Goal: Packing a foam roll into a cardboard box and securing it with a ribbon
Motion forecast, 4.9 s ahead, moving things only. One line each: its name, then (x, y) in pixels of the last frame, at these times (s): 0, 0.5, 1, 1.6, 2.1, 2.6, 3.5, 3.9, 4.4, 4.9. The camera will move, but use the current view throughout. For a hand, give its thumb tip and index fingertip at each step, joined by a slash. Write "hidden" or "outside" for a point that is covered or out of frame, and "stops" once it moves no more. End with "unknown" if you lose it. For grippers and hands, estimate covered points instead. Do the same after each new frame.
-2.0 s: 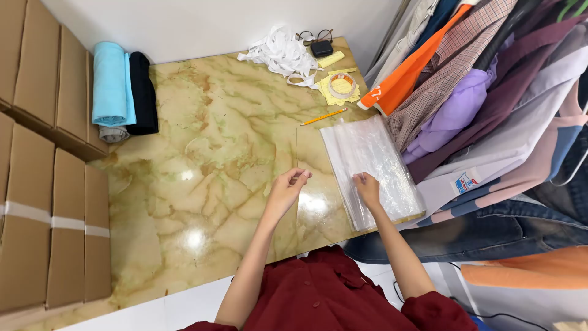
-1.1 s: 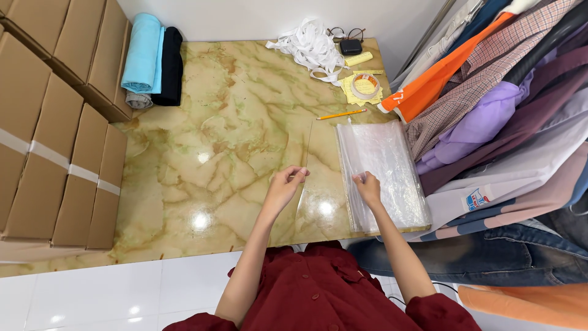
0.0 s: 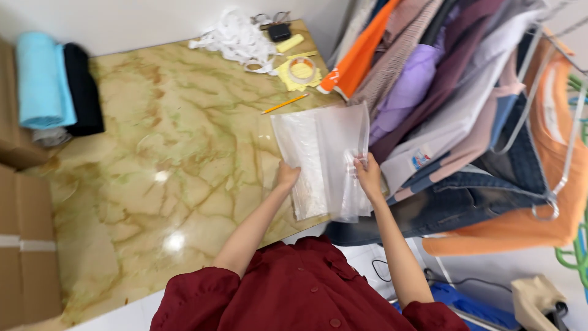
clear plastic zip bag: (323, 158) (323, 159) (266, 184) (174, 217) (165, 211) (163, 187) (162, 195) stops
light blue foam roll: (43, 81) (43, 81) (43, 81) (43, 81) (43, 81) (43, 81) (20, 76) (106, 107) (222, 138) (276, 162)
left hand: (299, 167)/(285, 162) (321, 161)/(311, 158) (242, 177)/(244, 172) (102, 249)/(74, 242) (148, 214)/(130, 205) (81, 137)/(75, 143) (55, 97)/(27, 110) (124, 161)/(143, 159) (235, 164)/(226, 164) (262, 168)/(247, 168)
right hand: (356, 160)/(357, 157) (346, 156)/(341, 148) (246, 174)/(239, 173) (244, 170)/(248, 152) (211, 182)/(220, 159) (209, 131)/(213, 121) (190, 125)/(201, 114) (157, 105)/(138, 120) (237, 109)/(270, 109) (272, 146)/(289, 132)

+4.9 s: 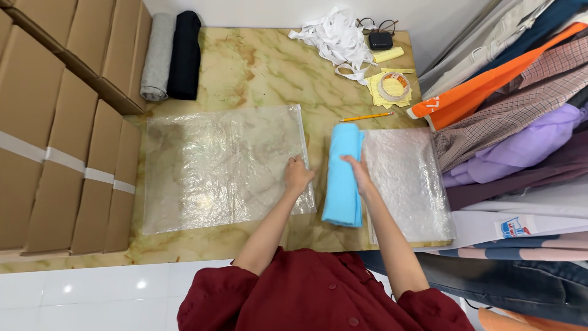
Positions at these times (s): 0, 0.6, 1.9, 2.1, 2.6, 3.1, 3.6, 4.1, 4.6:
clear plastic zip bag: (228, 167) (222, 169) (225, 181) (224, 182) (224, 190) (216, 201) (217, 201) (219, 199) (214, 196)
light blue foam roll: (345, 175) (350, 180) (337, 207) stops
left hand: (316, 167)/(301, 163) (299, 168)/(298, 172) (244, 143)/(244, 129) (232, 136)/(236, 136) (219, 132)/(225, 135) (191, 143)/(201, 146) (165, 159)/(177, 159) (157, 165)/(169, 164) (147, 171)/(159, 168)
right hand: (337, 153)/(354, 143) (336, 153)/(350, 142) (272, 154)/(271, 154) (257, 150)/(251, 145) (221, 136)/(223, 137) (204, 151)/(208, 149) (183, 170)/(191, 167) (199, 179)/(203, 173) (208, 178)/(215, 168)

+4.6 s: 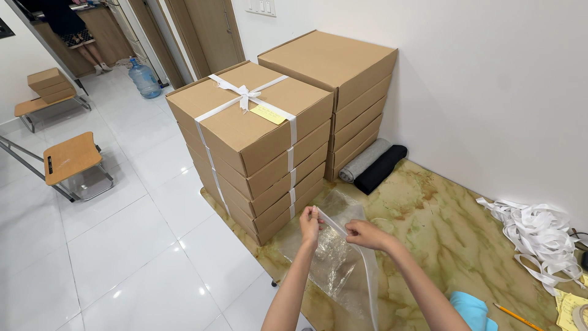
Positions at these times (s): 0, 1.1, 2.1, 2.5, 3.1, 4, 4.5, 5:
clear plastic zip bag: (333, 257) (335, 246) (343, 254) (351, 254) (365, 247) (380, 256) (385, 263) (359, 257)
left hand: (313, 207)/(319, 211) (302, 196)/(307, 199) (311, 195)/(317, 198) (338, 193)/(345, 198) (386, 206)/(373, 192) (430, 263)/(415, 243) (389, 231)/(394, 238) (396, 253)/(396, 262)
right hand: (345, 240)/(354, 238) (372, 253)/(382, 251) (387, 271)/(388, 262) (372, 261)/(375, 259) (402, 238)/(403, 247) (415, 240)/(419, 256) (449, 270)/(458, 274) outside

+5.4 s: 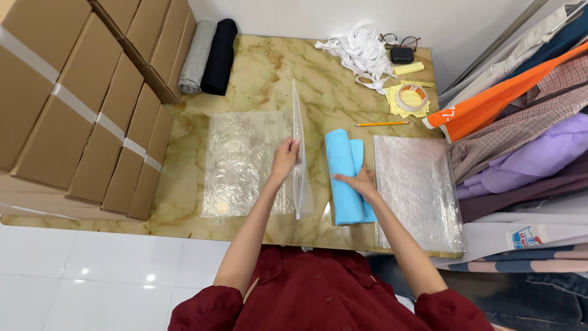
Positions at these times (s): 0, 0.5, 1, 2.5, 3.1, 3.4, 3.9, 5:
clear plastic zip bag: (257, 164) (271, 164) (281, 172) (275, 161) (269, 162) (271, 168) (271, 162) (266, 154)
light blue foam roll: (347, 177) (373, 175) (388, 186) (269, 159) (263, 153) (268, 161) (262, 150) (227, 127)
left hand: (296, 140)/(299, 150) (329, 147)/(331, 156) (342, 167)/(343, 174) (323, 176)/(322, 182) (277, 160)/(270, 145) (305, 176)/(292, 161) (291, 150)/(287, 133) (274, 132)/(269, 121)
right hand: (334, 175)/(362, 166) (360, 174)/(380, 175) (367, 199)/(379, 180) (266, 155)/(282, 151) (353, 153)/(345, 159) (337, 163)/(338, 167) (332, 165)/(349, 156) (331, 159)/(332, 161)

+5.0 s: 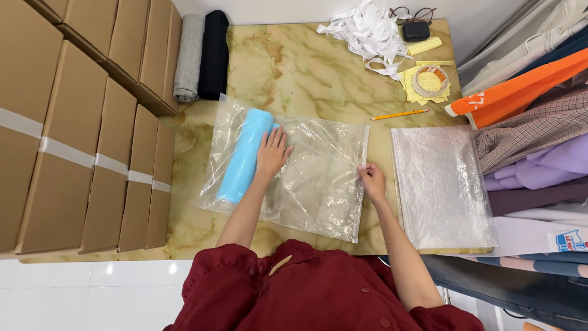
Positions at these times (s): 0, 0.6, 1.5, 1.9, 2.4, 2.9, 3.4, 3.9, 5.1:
light blue foam roll: (246, 155) (232, 157) (231, 164) (231, 164) (231, 164) (231, 164) (231, 164) (224, 173) (283, 180)
left hand: (294, 146)/(287, 133) (276, 148)/(265, 132) (276, 177)/(272, 170) (318, 199)/(346, 222) (322, 190)/(328, 194) (334, 191)/(338, 205) (321, 212)/(318, 221) (244, 222)/(256, 221) (195, 160)/(205, 164)
right hand: (358, 167)/(359, 169) (359, 166)/(360, 168) (349, 189)/(350, 192) (347, 164)/(349, 167) (339, 186)/(339, 191) (334, 197)/(338, 209) (360, 139)/(357, 146) (373, 118)/(372, 123) (346, 107)/(346, 118)

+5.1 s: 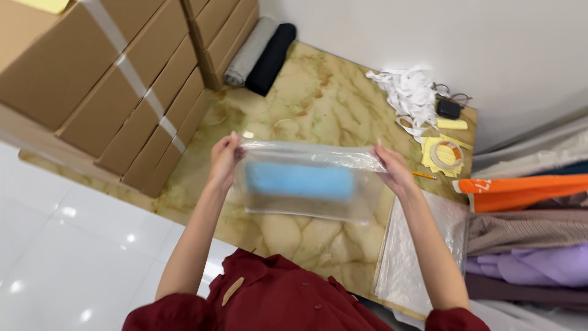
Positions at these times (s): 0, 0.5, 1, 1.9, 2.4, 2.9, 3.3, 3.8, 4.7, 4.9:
clear plastic zip bag: (308, 177) (331, 116) (317, 162) (307, 165) stops
light blue foam roll: (300, 180) (339, 88) (316, 148) (310, 148) (309, 153) (314, 149) stops
left hand: (234, 133)/(240, 140) (272, 89)/(273, 97) (263, 113)/(266, 121) (250, 167)/(250, 171) (276, 138)/(266, 141) (273, 147)/(266, 143) (263, 151)/(265, 136) (303, 178)/(309, 160) (275, 177)/(272, 158) (311, 172)/(315, 161)
right hand: (377, 142)/(372, 152) (394, 137)/(390, 145) (391, 157)/(387, 163) (350, 201)/(348, 209) (349, 157)/(351, 171) (349, 177)/(352, 176) (348, 187)/(358, 176) (307, 180)/(317, 161) (338, 200)/(347, 189) (318, 175)/(314, 161)

